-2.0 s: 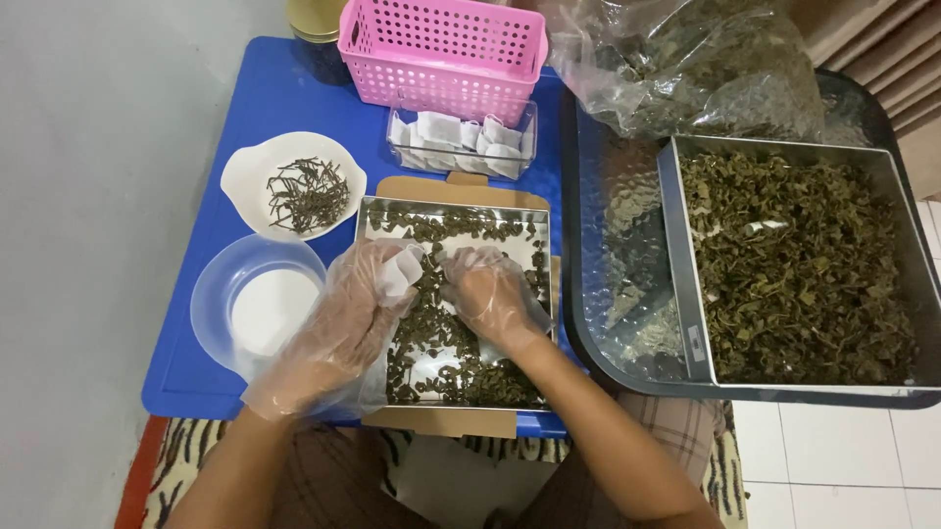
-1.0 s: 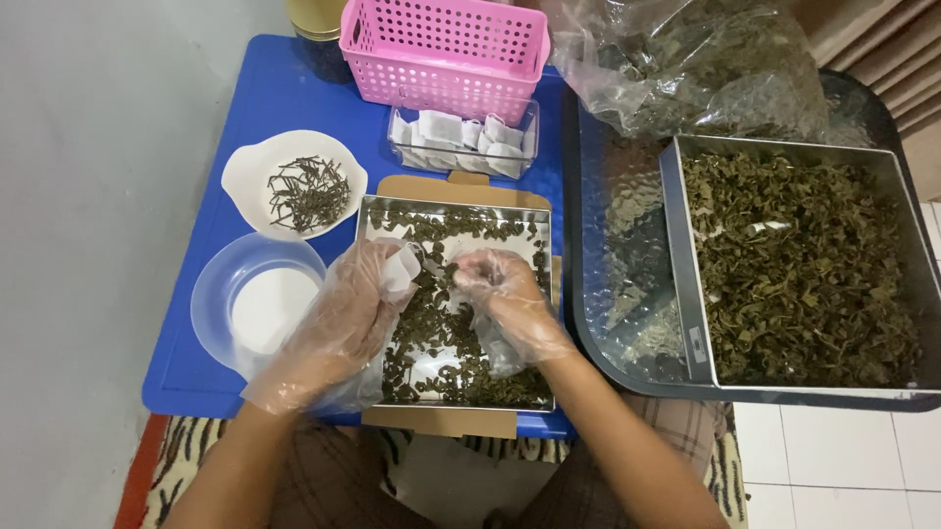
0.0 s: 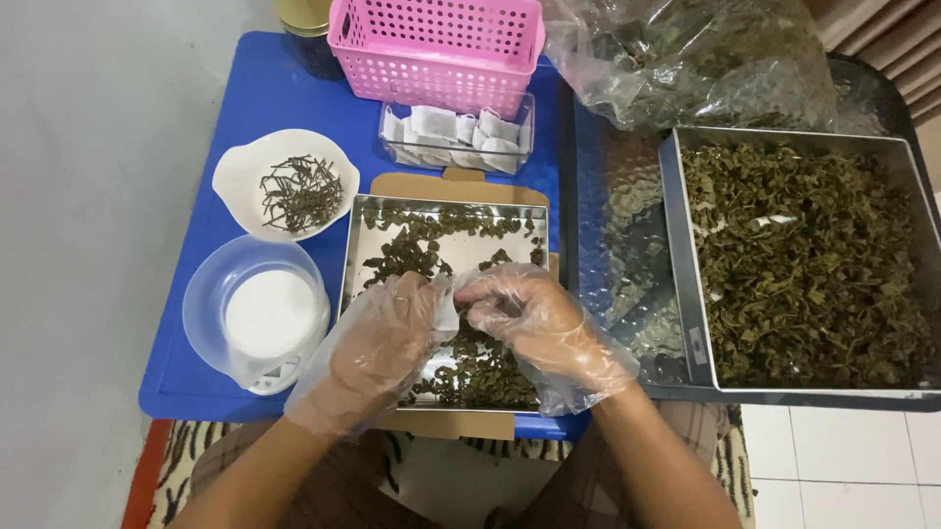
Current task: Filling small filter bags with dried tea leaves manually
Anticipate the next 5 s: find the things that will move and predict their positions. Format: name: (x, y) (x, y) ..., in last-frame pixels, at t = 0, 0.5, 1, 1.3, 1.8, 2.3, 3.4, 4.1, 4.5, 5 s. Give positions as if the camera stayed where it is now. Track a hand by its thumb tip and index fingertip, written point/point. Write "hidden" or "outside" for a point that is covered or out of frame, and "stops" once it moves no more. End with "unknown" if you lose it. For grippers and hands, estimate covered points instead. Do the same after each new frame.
left hand: (434, 333)/(435, 278) (434, 333)/(437, 278) (440, 321)/(431, 276) (448, 328)/(444, 279) (420, 293)/(421, 289) (439, 318)/(431, 320) (422, 305)/(419, 293) (405, 295)/(407, 296) (425, 316)/(420, 305) (439, 322)/(442, 321)
right hand: (470, 312)/(461, 298) (465, 307)/(472, 299) (450, 307)/(457, 295) (454, 308)/(453, 302) (464, 313)/(467, 291) (465, 317)/(471, 309) (458, 321)/(478, 297) (455, 321)/(467, 294) (459, 309)/(464, 300) (466, 344)/(475, 345)

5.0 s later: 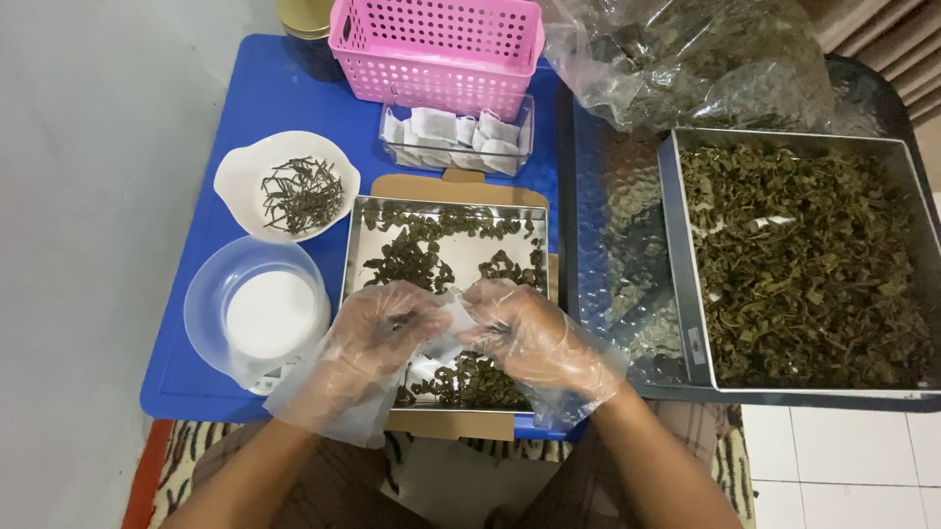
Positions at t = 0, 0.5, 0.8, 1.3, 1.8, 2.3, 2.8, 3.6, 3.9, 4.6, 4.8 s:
small white filter bag: (453, 317) (460, 299) (462, 301) (467, 299) (471, 295) (468, 296) (469, 295) (467, 306) (458, 288) (443, 294) (444, 293)
left hand: (441, 319)/(444, 319) (440, 307)/(442, 313) (442, 316)/(441, 319) (440, 312)/(444, 330) (444, 321)/(441, 323) (448, 321)/(440, 304) (442, 314)/(436, 299) (447, 331)/(436, 316) (447, 323)/(430, 313) (444, 322)/(424, 300) (447, 323)/(426, 310)
right hand: (468, 343)/(477, 343) (469, 316)/(468, 302) (467, 326)/(468, 295) (469, 317)/(473, 296) (454, 331)/(470, 301) (468, 316)/(470, 290) (466, 320)/(476, 292) (466, 314)/(475, 285) (463, 308)/(471, 268) (460, 326)/(462, 259) (466, 325)/(459, 263)

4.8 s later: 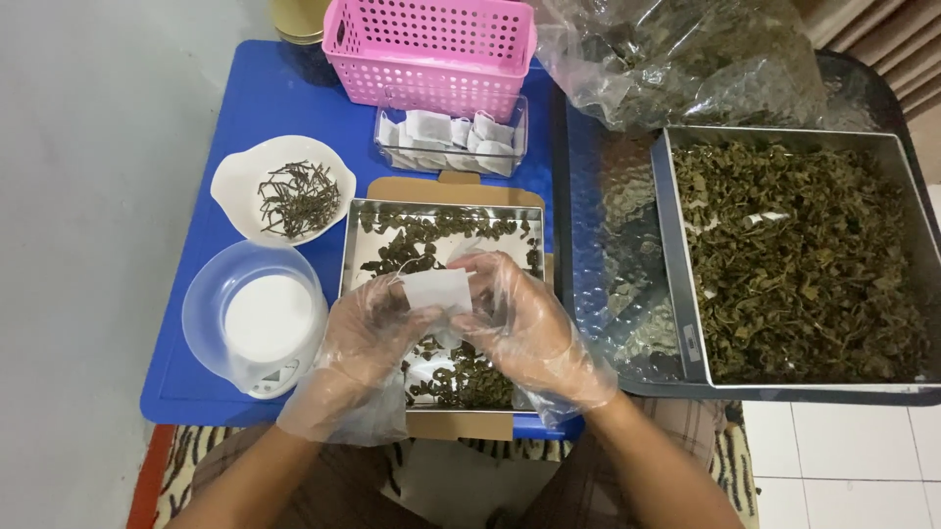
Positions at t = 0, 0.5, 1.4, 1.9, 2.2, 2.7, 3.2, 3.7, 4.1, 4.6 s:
small white filter bag: (437, 292) (433, 292) (423, 298) (440, 297) (439, 287) (446, 279) (447, 295) (452, 295) (455, 284) (457, 289)
left hand: (441, 322)/(420, 310) (384, 278)/(375, 294) (441, 307)/(418, 290) (392, 309)/(401, 288) (403, 295)/(402, 289) (400, 296)/(402, 291) (443, 315)/(420, 310) (446, 312)/(427, 306) (440, 320)/(419, 294) (418, 311)/(419, 293)
right hand: (459, 324)/(451, 263) (479, 310)/(457, 251) (446, 316)/(458, 283) (453, 323)/(453, 247) (451, 315)/(464, 245) (463, 309)/(476, 238) (456, 310)/(467, 243) (450, 327)/(455, 239) (454, 317)/(468, 238) (452, 318)/(463, 243)

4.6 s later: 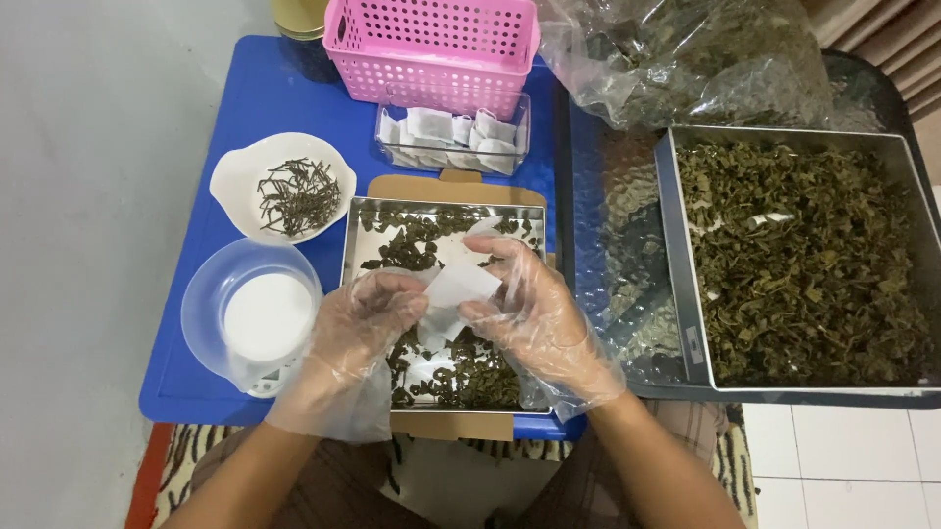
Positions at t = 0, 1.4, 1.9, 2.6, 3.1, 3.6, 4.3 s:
small white filter bag: (460, 288) (445, 300) (450, 306) (450, 321) (462, 310) (463, 301) (454, 299)
left hand: (420, 310)/(421, 292) (436, 319)/(424, 296) (441, 324)/(425, 299) (417, 324)/(412, 308) (401, 350)/(412, 305) (439, 330)/(436, 314) (431, 332)/(445, 308)
right hand: (455, 318)/(466, 242) (465, 319)/(474, 308) (463, 332)/(463, 310) (458, 345)/(468, 341) (452, 352)/(437, 315) (457, 335)/(461, 313) (459, 334)/(467, 317)

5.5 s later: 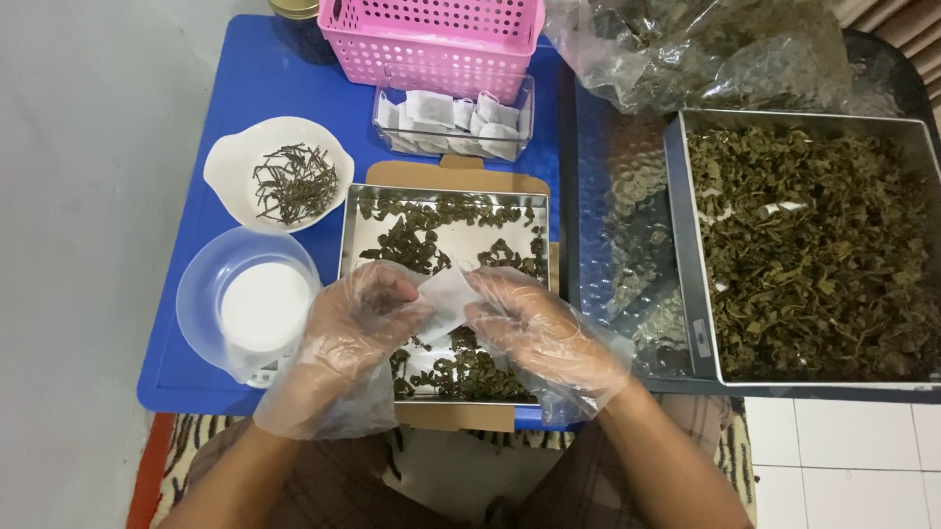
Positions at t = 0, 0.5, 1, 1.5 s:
left hand: (437, 326)/(427, 296) (435, 322)/(424, 295) (432, 314)/(420, 296) (436, 304)/(414, 282)

